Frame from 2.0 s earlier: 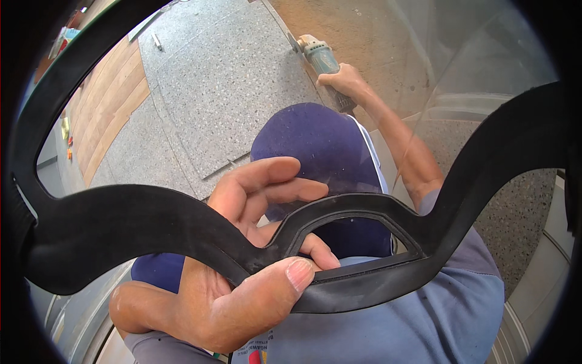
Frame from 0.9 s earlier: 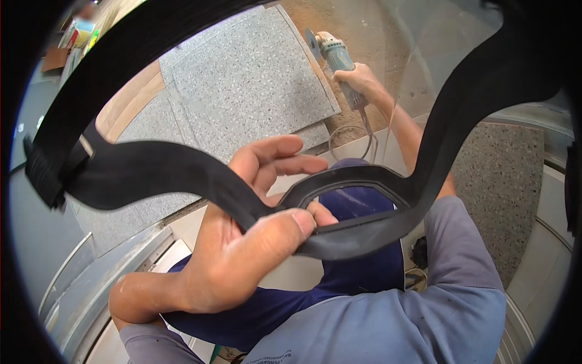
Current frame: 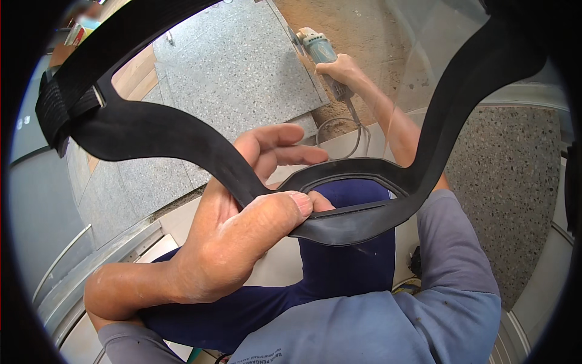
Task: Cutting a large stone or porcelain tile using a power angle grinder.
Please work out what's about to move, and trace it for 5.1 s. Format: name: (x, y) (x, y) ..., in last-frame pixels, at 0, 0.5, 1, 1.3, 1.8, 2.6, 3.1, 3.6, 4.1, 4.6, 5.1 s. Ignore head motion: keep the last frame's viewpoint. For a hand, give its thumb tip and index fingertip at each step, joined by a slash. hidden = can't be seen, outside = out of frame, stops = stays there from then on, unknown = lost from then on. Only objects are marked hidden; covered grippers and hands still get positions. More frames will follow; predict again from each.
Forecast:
teal angle grinder: (326, 57) (322, 58) (320, 56) (320, 57) (321, 60) (324, 64) (326, 67) (327, 69) (329, 72) (330, 75) (330, 77)
black-framed safety goggles: (296, 100) (291, 112) (289, 115) (294, 123) (305, 138) (312, 148) (314, 165) (316, 176) (315, 185) stops
left hand: (303, 204)/(293, 139) (293, 208)/(290, 148) (295, 207)/(289, 150) (297, 212)/(293, 152) (313, 235)/(302, 169) (319, 244)/(304, 174) (327, 258)/(307, 188) (330, 273)/(308, 199) (332, 281)/(306, 206) stops
right hand: (317, 72)/(327, 72) (314, 72)/(325, 71) (312, 68)/(322, 67) (313, 70)/(322, 68) (314, 74)/(326, 74) (316, 78)/(328, 78) (318, 80)/(330, 81) (319, 82)/(330, 83) (321, 83)/(332, 85) (322, 86)/(333, 87) (324, 90)/(335, 90)

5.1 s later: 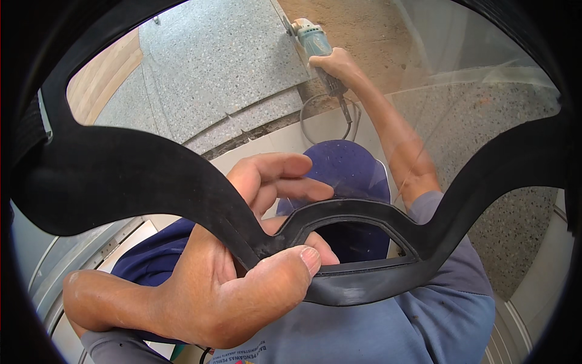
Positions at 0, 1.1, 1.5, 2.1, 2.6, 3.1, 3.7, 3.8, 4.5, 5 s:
teal angle grinder: (319, 52) (321, 54) (322, 56) (324, 59) (325, 61) (326, 63) (328, 61) (330, 59) (329, 59) (328, 65)
black-framed safety goggles: (302, 136) (306, 138) (308, 139) (308, 141) (307, 144) (308, 157) (313, 190) (314, 207) (288, 277) (301, 269)
left hand: (321, 256)/(290, 171) (326, 257)/(292, 171) (325, 254)/(292, 169) (329, 256)/(293, 171) (331, 263)/(294, 173) (340, 283)/(294, 182) (344, 318)/(306, 213) (340, 343)/(308, 226) outside/(273, 274) (308, 361)/(285, 271)
right hand: (312, 64)/(323, 66) (313, 68)/(324, 69) (314, 69)/(325, 70) (316, 72)/(327, 73) (318, 75)/(327, 74) (319, 75)/(328, 78) (320, 74)/(329, 77) (321, 72)/(331, 77) (319, 74)/(331, 76) (319, 78)/(328, 79)

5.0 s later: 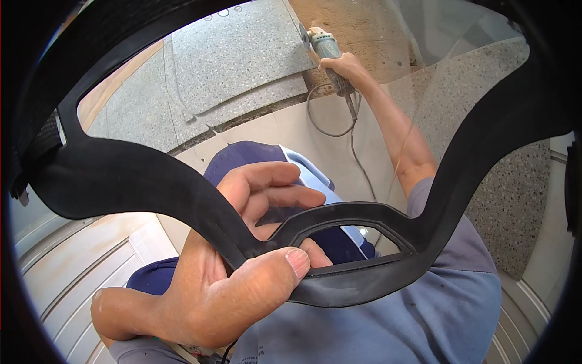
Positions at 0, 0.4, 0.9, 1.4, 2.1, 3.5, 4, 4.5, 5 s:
teal angle grinder: (330, 56) (329, 54) (329, 54) (329, 55) (331, 58) (336, 65) (336, 67) (338, 70) (340, 74)
black-framed safety goggles: (298, 137) (302, 148) (307, 153) (309, 150) (317, 156) (323, 160) (321, 162) (321, 163) (326, 161)
left hand: (303, 259)/(281, 178) (314, 266)/(281, 187) (335, 287)/(294, 176) (329, 262)/(287, 181) (332, 267)/(291, 189) (359, 270)/(305, 181) (361, 281)/(301, 191) (365, 246)/(297, 187) (365, 257)/(304, 187)
right hand: (322, 66)/(330, 69) (320, 65)/(330, 68) (319, 63)/(330, 66) (321, 64)/(331, 68) (322, 68)/(332, 71) (327, 75)/(337, 79) (328, 79)/(338, 83) (329, 83)/(338, 85) (332, 86)/(342, 89)

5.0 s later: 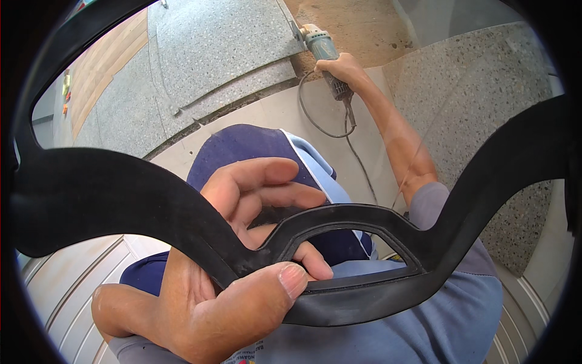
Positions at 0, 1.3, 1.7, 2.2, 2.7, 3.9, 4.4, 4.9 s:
teal angle grinder: (326, 56) (330, 63) stops
black-framed safety goggles: (295, 145) (302, 140) (303, 137) (305, 135) (312, 131) (315, 124) stops
left hand: (337, 274)/(275, 177) (333, 258)/(275, 176) (325, 260)/(272, 177) (340, 252)/(277, 170) (357, 262)/(286, 171) (333, 249)/(281, 166) (367, 236)/(286, 163) (363, 232)/(286, 165)
right hand: (318, 68)/(329, 71) (321, 76)/(332, 80) (322, 78)/(331, 80) (323, 80)/(331, 82) (323, 81)/(333, 83) stops

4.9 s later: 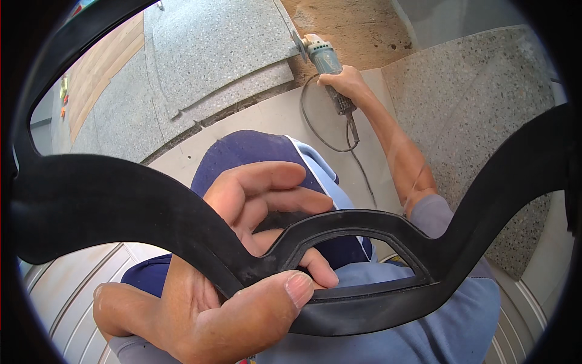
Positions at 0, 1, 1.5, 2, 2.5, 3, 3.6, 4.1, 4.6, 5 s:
teal angle grinder: (328, 66) (328, 66) (327, 64) (327, 65) (326, 63) (324, 61) (324, 62) (323, 58) stops
black-framed safety goggles: (300, 151) (298, 152) (296, 147) (296, 144) (295, 141) (295, 135) (292, 130) (296, 120) (298, 119) (298, 111)
left hand: (329, 271)/(277, 184) (336, 273)/(277, 185) (340, 267)/(278, 185) (348, 283)/(286, 178) (341, 260)/(278, 183) (310, 293)/(291, 171) (312, 277)/(291, 162) (335, 257)/(290, 160) (364, 249)/(295, 161) (359, 270)/(301, 149)
right hand: (320, 82)/(332, 85) (321, 80)/(332, 84) (321, 81)/(330, 82) (319, 80)/(330, 83) (318, 77)/(329, 80) (318, 76)/(329, 79) (317, 77)/(328, 78) (316, 71)/(326, 77) (314, 70)/(324, 73) (313, 68)/(324, 71)

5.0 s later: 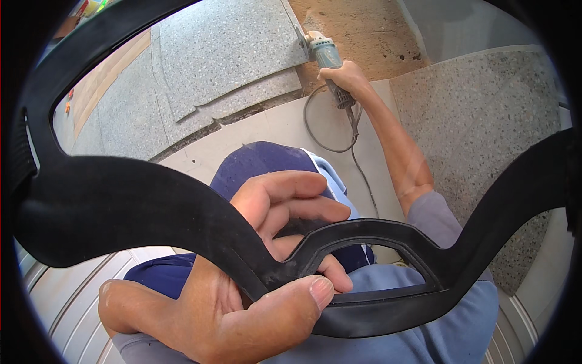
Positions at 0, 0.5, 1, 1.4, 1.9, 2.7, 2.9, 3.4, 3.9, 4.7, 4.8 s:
teal angle grinder: (329, 63) (329, 61) (329, 60) (328, 59) (327, 57) (326, 54) (325, 54) (326, 54) (325, 51) stops
black-framed safety goggles: (313, 158) (316, 156) (317, 153) (317, 151) (319, 149) (324, 145) (320, 147) (317, 148) (319, 145) (319, 138) (320, 137)
left hand: (358, 325)/(312, 180) (343, 297)/(304, 188) unknown
right hand: (322, 76)/(332, 79) (321, 75)/(332, 80) (320, 73)/(331, 78) (321, 72)/(330, 78) (319, 69)/(328, 74) (317, 67)/(328, 72) (318, 66)/(328, 71) (317, 67)/(328, 72) (317, 64)/(326, 69) stops

